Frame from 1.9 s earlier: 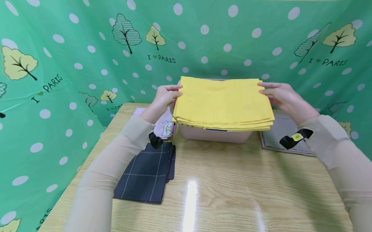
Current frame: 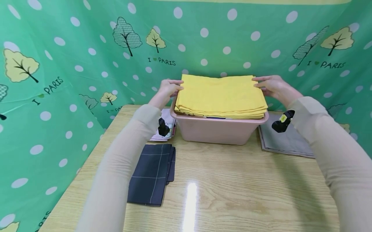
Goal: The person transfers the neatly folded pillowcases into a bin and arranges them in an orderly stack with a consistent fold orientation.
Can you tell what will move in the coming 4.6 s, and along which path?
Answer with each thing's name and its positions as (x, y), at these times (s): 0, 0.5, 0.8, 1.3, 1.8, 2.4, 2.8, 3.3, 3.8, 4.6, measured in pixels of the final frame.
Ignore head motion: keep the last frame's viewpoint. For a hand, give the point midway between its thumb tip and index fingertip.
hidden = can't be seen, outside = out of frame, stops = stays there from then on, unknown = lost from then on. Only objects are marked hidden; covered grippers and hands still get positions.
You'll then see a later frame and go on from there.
stack of folded yellow pillowcases: (220, 97) (220, 97) (220, 99) (219, 100) (214, 106) (213, 110) stops
left hand: (181, 84) (182, 85) (182, 86) (182, 89) (179, 88) (181, 87) (184, 91) (180, 99) (173, 110) (159, 127)
right hand: (252, 81) (251, 82) (251, 85) (251, 86) (254, 86) (251, 87) (249, 92) (240, 102) (225, 116) (200, 134)

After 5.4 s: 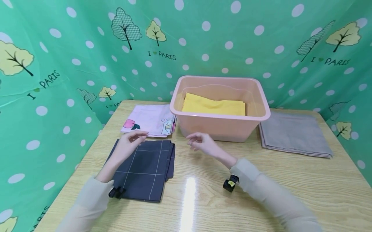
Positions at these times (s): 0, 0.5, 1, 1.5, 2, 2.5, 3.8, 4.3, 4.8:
left hand: (143, 135) (134, 141) (125, 145) (118, 148) (113, 149) (113, 152) (114, 159) stops
right hand: (186, 142) (179, 149) (174, 153) (171, 156) (169, 156) (168, 156) (162, 159) stops

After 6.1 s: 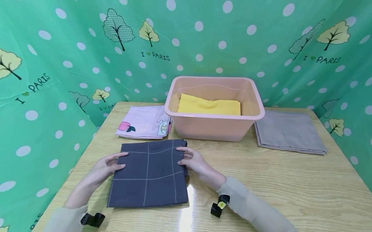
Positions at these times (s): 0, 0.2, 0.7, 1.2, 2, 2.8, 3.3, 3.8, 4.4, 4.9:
folded dark checked pillowcases: (150, 173) (153, 173) (161, 172) (169, 171) (185, 168) (196, 165) (201, 159) (204, 154) (208, 143) (211, 135)
left hand: (123, 161) (125, 160) (133, 159) (141, 157) (155, 152) (162, 152) (164, 148) (166, 141) (169, 128) (173, 119)
right hand: (175, 157) (178, 157) (186, 155) (195, 155) (210, 152) (225, 154) (236, 150) (243, 144) (247, 132) (245, 121)

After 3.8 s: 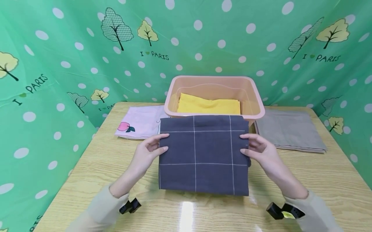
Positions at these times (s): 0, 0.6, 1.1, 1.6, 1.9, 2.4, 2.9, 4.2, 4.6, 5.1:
folded dark checked pillowcases: (204, 153) (208, 143) (211, 134) (213, 127) (213, 122) (214, 113) (215, 106) (216, 96) stops
left hand: (166, 141) (169, 128) (173, 119) (175, 110) (176, 104) (179, 96) (180, 90) (182, 80) stops
right hand: (243, 143) (247, 131) (246, 120) (246, 110) (247, 104) (247, 97) (246, 92) (244, 83) stops

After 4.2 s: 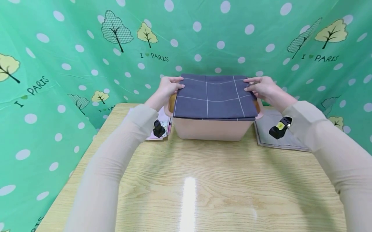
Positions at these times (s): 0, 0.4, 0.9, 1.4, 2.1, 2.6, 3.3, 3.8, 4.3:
folded dark checked pillowcases: (215, 97) (214, 96) (214, 95) (213, 95) (213, 95) (211, 99) (211, 105) stops
left hand: (181, 81) (182, 81) (182, 81) (183, 80) (182, 83) (183, 86) (194, 83) (201, 88) (211, 96)
right hand: (243, 84) (242, 84) (241, 83) (241, 83) (240, 85) (239, 89) (240, 87) (247, 90) (257, 97)

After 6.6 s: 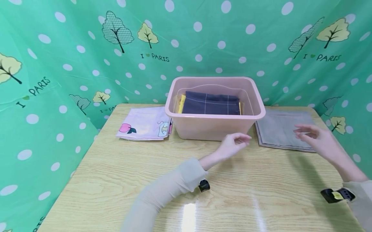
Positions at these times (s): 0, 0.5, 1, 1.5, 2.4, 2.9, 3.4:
left hand: (248, 142) (256, 146) (262, 146) (264, 143) (263, 137) stops
right hand: (297, 129) (303, 131) (307, 131) (309, 130) stops

